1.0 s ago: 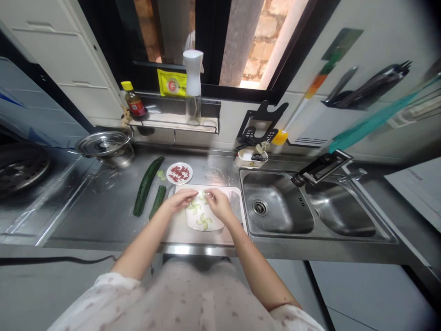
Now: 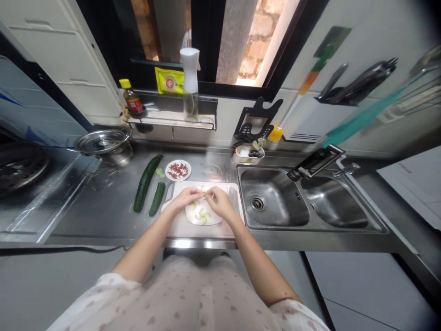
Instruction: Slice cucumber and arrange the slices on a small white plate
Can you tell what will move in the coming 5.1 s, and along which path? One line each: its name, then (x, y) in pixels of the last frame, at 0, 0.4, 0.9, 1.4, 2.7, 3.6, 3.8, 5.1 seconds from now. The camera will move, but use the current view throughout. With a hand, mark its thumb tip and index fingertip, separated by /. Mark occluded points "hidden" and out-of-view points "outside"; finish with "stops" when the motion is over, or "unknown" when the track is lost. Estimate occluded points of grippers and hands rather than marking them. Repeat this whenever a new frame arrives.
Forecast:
thin cucumber slice: (205, 194) (207, 195) (213, 198) (216, 201) stops
left hand: (205, 195)/(203, 197) (208, 196)/(206, 198) (208, 195)/(206, 194) (212, 201)/(212, 200) (215, 201)/(214, 201) (215, 199)/(215, 201) (216, 199)/(215, 200) (181, 183)/(181, 181)
right hand: (208, 195)/(207, 196) (210, 195)/(210, 198) (217, 194)/(217, 196) (218, 200)/(219, 202) (221, 200)/(220, 200) (220, 200)/(220, 202) (220, 200)/(220, 201) (223, 206)/(219, 207)

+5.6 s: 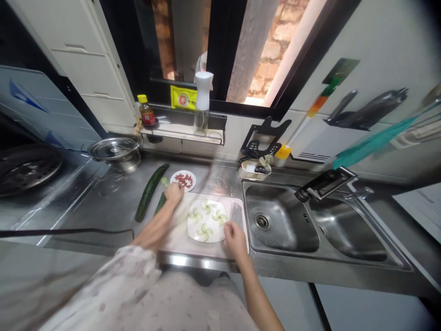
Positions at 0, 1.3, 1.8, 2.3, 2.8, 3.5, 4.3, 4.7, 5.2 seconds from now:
thin cucumber slice: hidden (199, 195) (205, 208) (207, 212) (208, 212) (206, 214) (204, 227) (203, 230) (203, 231)
left hand: (182, 187)/(181, 188) (201, 195)/(199, 197) (204, 210)/(203, 212) (206, 216)/(205, 215) (206, 214)/(204, 215) (206, 217)/(205, 218) (198, 226)/(198, 224) (201, 229)/(201, 229) (202, 228)/(200, 229)
right hand: (227, 226)/(223, 227) (218, 212)/(215, 210) (208, 210)/(204, 211) (209, 213)/(208, 214) (213, 212)/(211, 211) (209, 216)/(208, 218) (209, 227)/(210, 229) (205, 231)/(206, 235) (205, 230)/(206, 234)

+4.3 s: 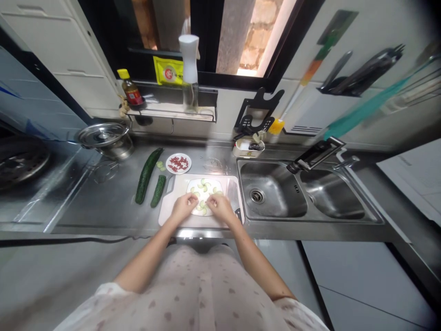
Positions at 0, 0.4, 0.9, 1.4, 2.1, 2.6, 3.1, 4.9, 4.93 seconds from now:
left hand: (197, 202)/(197, 200) (201, 205)/(201, 205) (201, 204)/(200, 206) (201, 205)/(200, 206) (202, 205)/(200, 205) (203, 205)/(200, 206) (201, 204)/(200, 205) (181, 169)/(182, 167) (180, 169)/(182, 167)
right hand: (208, 202)/(208, 204) (205, 206)/(206, 210) (205, 206)/(205, 209) (205, 206)/(206, 209) (206, 205)/(207, 208) (206, 205)/(207, 206) (206, 205)/(206, 207) (217, 204)/(214, 205) (217, 204)/(214, 205)

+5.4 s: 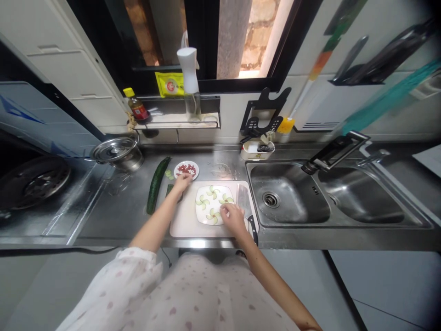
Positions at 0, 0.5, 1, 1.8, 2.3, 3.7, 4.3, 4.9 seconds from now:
thin cucumber slice: (191, 177) (202, 189) (206, 194) (206, 194) (205, 195) (201, 199) stops
left hand: (194, 175)/(193, 177) (203, 186)/(202, 187) (206, 192)/(206, 193) (205, 193)/(204, 195) (202, 194)/(202, 196) (198, 200)/(197, 198) stops
right hand: (223, 209)/(221, 211) (212, 191)/(210, 192) (208, 194)/(208, 197) (208, 195)/(208, 197) (207, 195)/(207, 198) (204, 201)/(205, 202) stops

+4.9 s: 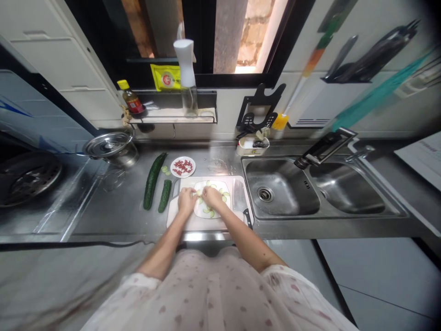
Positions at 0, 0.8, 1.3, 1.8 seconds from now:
left hand: (196, 194)/(195, 192) (198, 195)/(196, 193) (189, 195)/(188, 192) (191, 206)/(189, 201)
right hand: (203, 194)/(204, 194) (202, 195)/(203, 194) (222, 185)/(221, 185) (231, 209)/(231, 207)

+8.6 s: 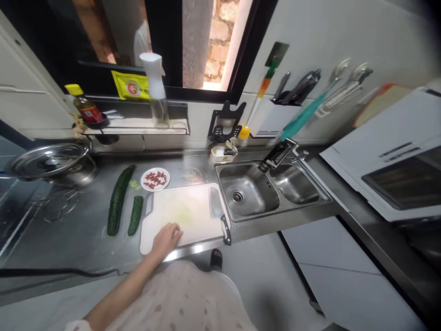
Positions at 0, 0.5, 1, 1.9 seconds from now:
left hand: (180, 231)/(178, 232) (180, 231)/(178, 232) (180, 231)/(179, 232) (192, 192)/(191, 193)

